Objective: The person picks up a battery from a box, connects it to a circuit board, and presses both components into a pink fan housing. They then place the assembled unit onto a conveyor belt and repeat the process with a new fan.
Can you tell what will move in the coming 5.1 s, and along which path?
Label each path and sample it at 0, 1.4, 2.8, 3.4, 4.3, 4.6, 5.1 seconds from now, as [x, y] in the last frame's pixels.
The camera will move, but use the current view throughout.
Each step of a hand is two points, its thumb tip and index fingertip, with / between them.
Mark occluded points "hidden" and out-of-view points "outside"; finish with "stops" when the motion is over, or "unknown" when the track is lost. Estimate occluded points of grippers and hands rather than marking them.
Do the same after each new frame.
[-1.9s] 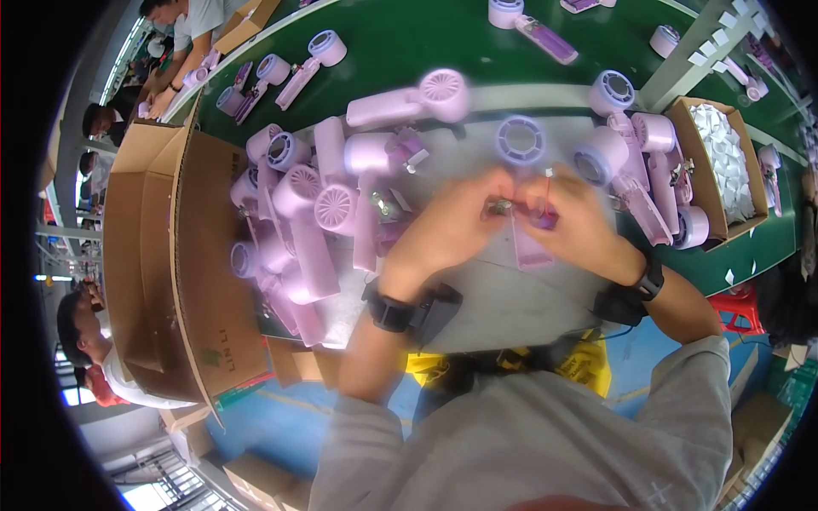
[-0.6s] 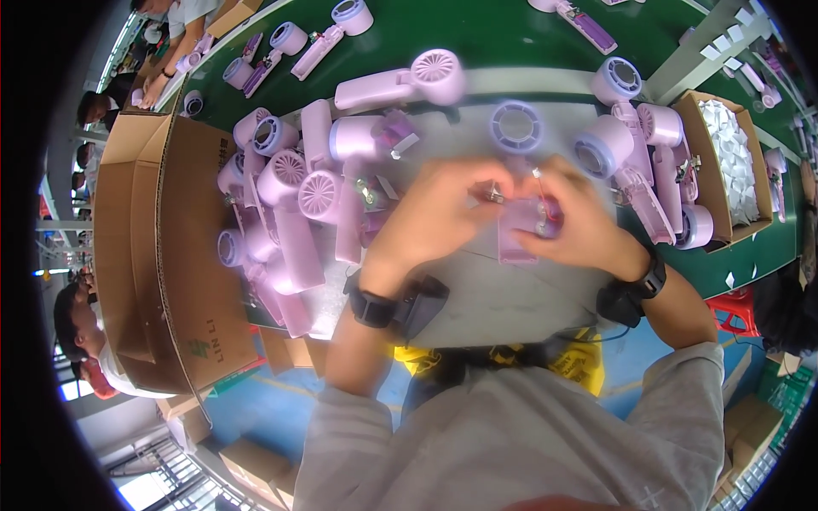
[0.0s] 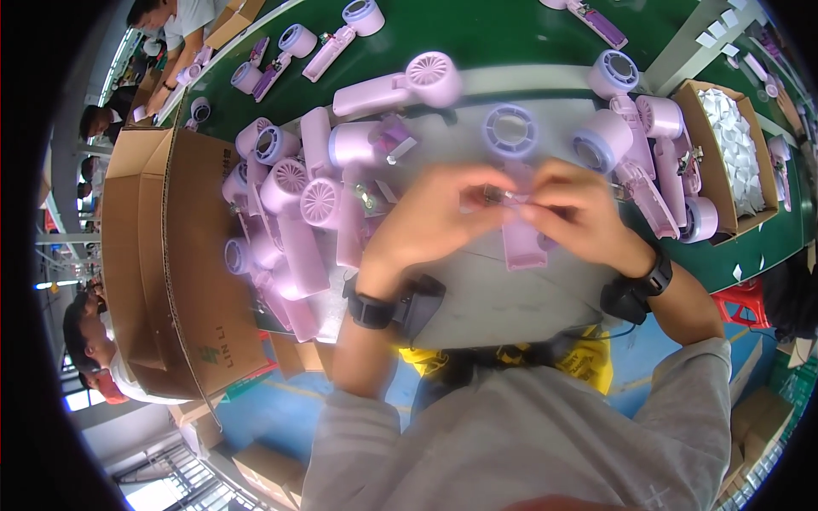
pink fan housing with circuit board: [518, 187] [525, 180] [525, 183] [528, 193] stops
purple battery pack: [552, 217] [557, 201] [561, 207] [559, 234] [548, 240] stops
left hand: [504, 211]/[510, 192] [500, 211]/[510, 184] [499, 201]/[522, 165] [502, 205]/[520, 171] [507, 210]/[517, 187] [509, 209]/[519, 186] [499, 211]/[509, 187]
right hand: [526, 215]/[530, 208] [529, 209]/[530, 200] [527, 208]/[529, 198] [529, 208]/[528, 170] [531, 210]/[534, 176] stops

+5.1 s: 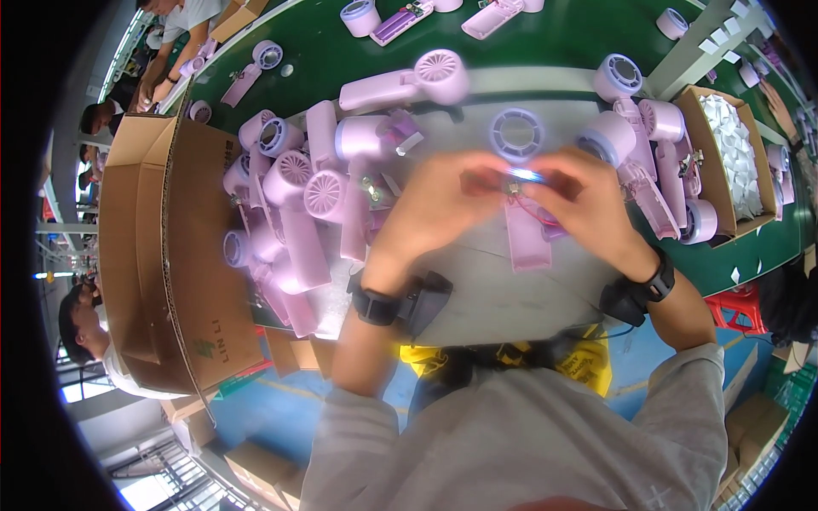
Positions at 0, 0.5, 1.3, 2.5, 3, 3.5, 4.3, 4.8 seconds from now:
pink fan housing with circuit board: [524, 189] [527, 189] [527, 186] [518, 182] [516, 174] [530, 177] [539, 181] [536, 182]
left hand: [497, 202]/[506, 179] [503, 202]/[511, 177] [504, 199]/[513, 174] [512, 181]/[527, 166] [501, 191]/[530, 165] [516, 196]/[539, 167] stops
right hand: [533, 193]/[530, 171] [534, 197]/[536, 181] [537, 194]/[539, 179] [534, 189]/[538, 181] [572, 198]/[575, 181] [585, 233]/[582, 217] [593, 231]/[592, 215] [587, 238]/[586, 221]

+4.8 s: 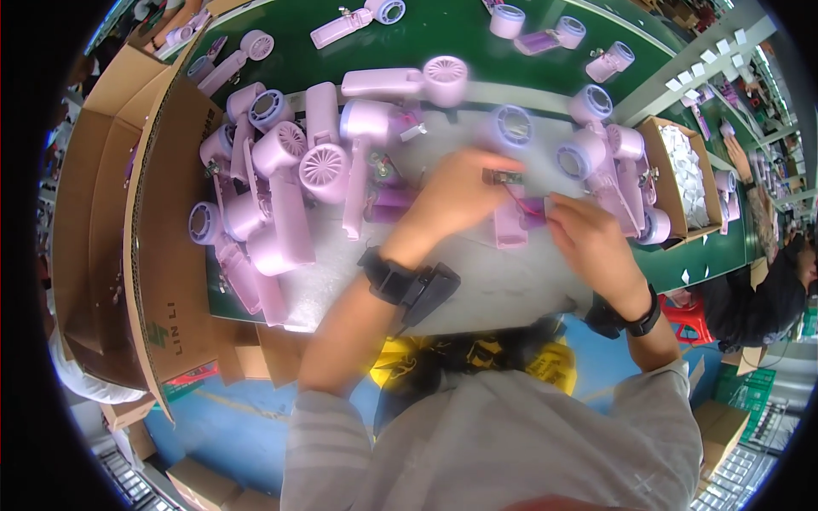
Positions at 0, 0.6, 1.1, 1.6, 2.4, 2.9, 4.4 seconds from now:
pink fan housing with circuit board: [610, 61] [610, 61] [610, 61] [610, 61] [708, 107] [755, 153] [569, 156]
left hand: [497, 191]/[517, 167] [485, 190]/[507, 166] [481, 196]/[504, 174] [484, 200]/[509, 177] [496, 194]/[519, 173] stops
right hand: [554, 229]/[553, 213] [635, 184]/[632, 167] [686, 111]/[685, 101] [658, 96]/[655, 87] [710, 124]/[707, 116] [744, 177]/[746, 153] [566, 221]/[557, 181]

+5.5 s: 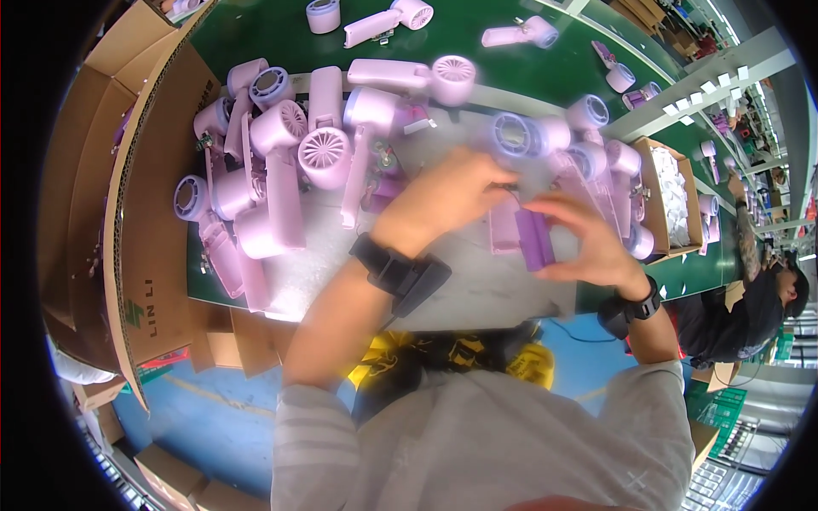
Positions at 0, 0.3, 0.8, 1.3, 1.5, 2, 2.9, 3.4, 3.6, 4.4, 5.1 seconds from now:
pink fan housing with circuit board: [507, 184] [504, 181] [508, 181] [508, 180] [505, 180] [500, 176] [501, 178] [551, 77] [581, 28] [558, 19] [558, 19]
purple battery pack: [534, 238] [521, 230] [508, 225] [507, 221] [506, 221] [496, 216] [500, 220] [536, 168] [552, 144] [595, 77] [595, 77]
pink fan housing with blue ring: [521, 33] [521, 33] [521, 33] [521, 33] [521, 33] [521, 33] [521, 33] [521, 33] [521, 33] [589, 69] [509, 7]
left hand: [499, 195]/[512, 175] [501, 192]/[513, 177] [497, 190]/[511, 176] [499, 188]/[513, 175] [498, 186]/[514, 173] [494, 215]/[507, 174] [496, 177]/[508, 165] [518, 146]/[518, 106] [510, 152]/[510, 108] [507, 158]/[514, 128] [512, 155]/[519, 136]
right hand: [540, 276]/[527, 196] [526, 269]/[519, 202] [518, 263]/[511, 209] [514, 255]/[518, 217] [512, 253]/[519, 220] [499, 244]/[501, 191] [497, 245]/[505, 196] [557, 135]/[554, 93] [544, 41]/[542, 33] [582, 71]/[589, 74] [516, 17]/[512, 15]

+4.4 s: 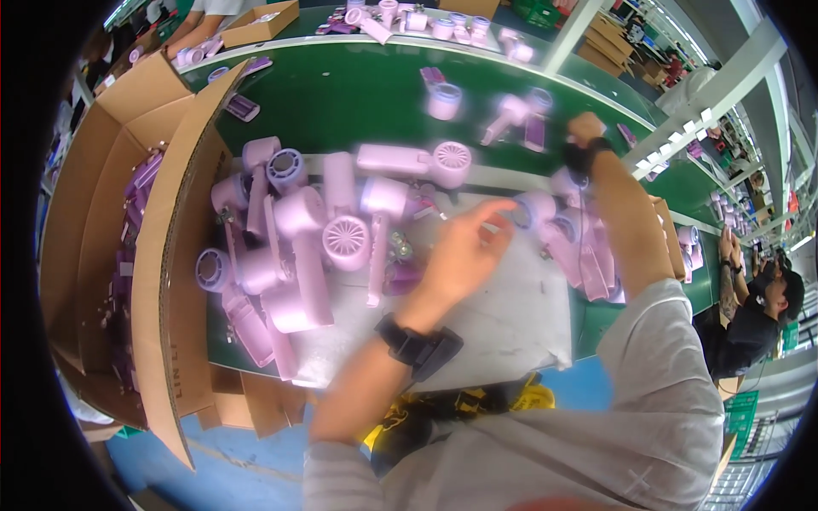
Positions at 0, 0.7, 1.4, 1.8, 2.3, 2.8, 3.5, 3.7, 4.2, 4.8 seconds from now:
pink fan housing with blue ring: [579, 133] [508, 97] [527, 108] [549, 114] [547, 230] [552, 219] hidden hidden hidden hidden
pink fan housing with spoked grille: [505, 119] [505, 119] [534, 130] [543, 130] [521, 264] [539, 265] hidden hidden hidden hidden
left hand: [509, 232]/[514, 204] [513, 230]/[519, 211] [522, 229]/[527, 214] [530, 219]/[527, 198] [537, 243]/[525, 201] [548, 250]/[532, 198] [583, 316]/[580, 305] [593, 320]/[590, 309] [592, 311]/[590, 300] [590, 306]/[589, 297]
right hand: [572, 128]/[579, 129] [509, 85]/[505, 83] [534, 109]/[529, 102] [609, 115]/[593, 106] [538, 294]/[546, 265] [537, 288]/[542, 243] [350, 13]/[357, 12] [328, 10]/[338, 6] [266, 31]/[271, 22] outside

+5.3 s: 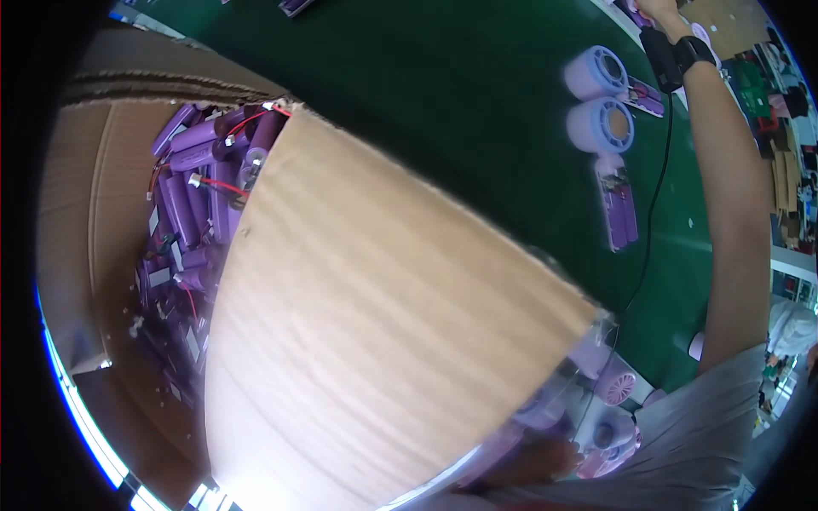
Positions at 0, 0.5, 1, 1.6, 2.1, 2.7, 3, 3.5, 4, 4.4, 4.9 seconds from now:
pink fan housing with circuit board: [598, 440] [598, 440] [598, 440] [591, 407] [555, 407] [561, 410] [560, 414] [554, 418] stops
purple battery pack: [543, 411] [543, 411] [543, 411] [543, 411] [539, 403] outside [572, 496] [568, 427] [566, 430] hidden hidden
left hand: [566, 471]/[565, 466] [565, 454]/[567, 447] [565, 420]/[544, 403] [585, 416]/[594, 393] [565, 400]/[590, 393] [552, 411]/[572, 400] [543, 405]/[550, 395] [527, 405]/[543, 400] [530, 410]/[543, 404] [538, 410]/[541, 401] [539, 409]/[544, 400]
right hand: outside [703, 99]/[681, 70] [698, 508]/[712, 473] [582, 411]/[602, 388] [550, 382]/[553, 371] outside [578, 403]/[574, 405] [557, 403]/[563, 405] [554, 404]/[560, 404] [551, 413]/[558, 416] [543, 406]/[551, 403]

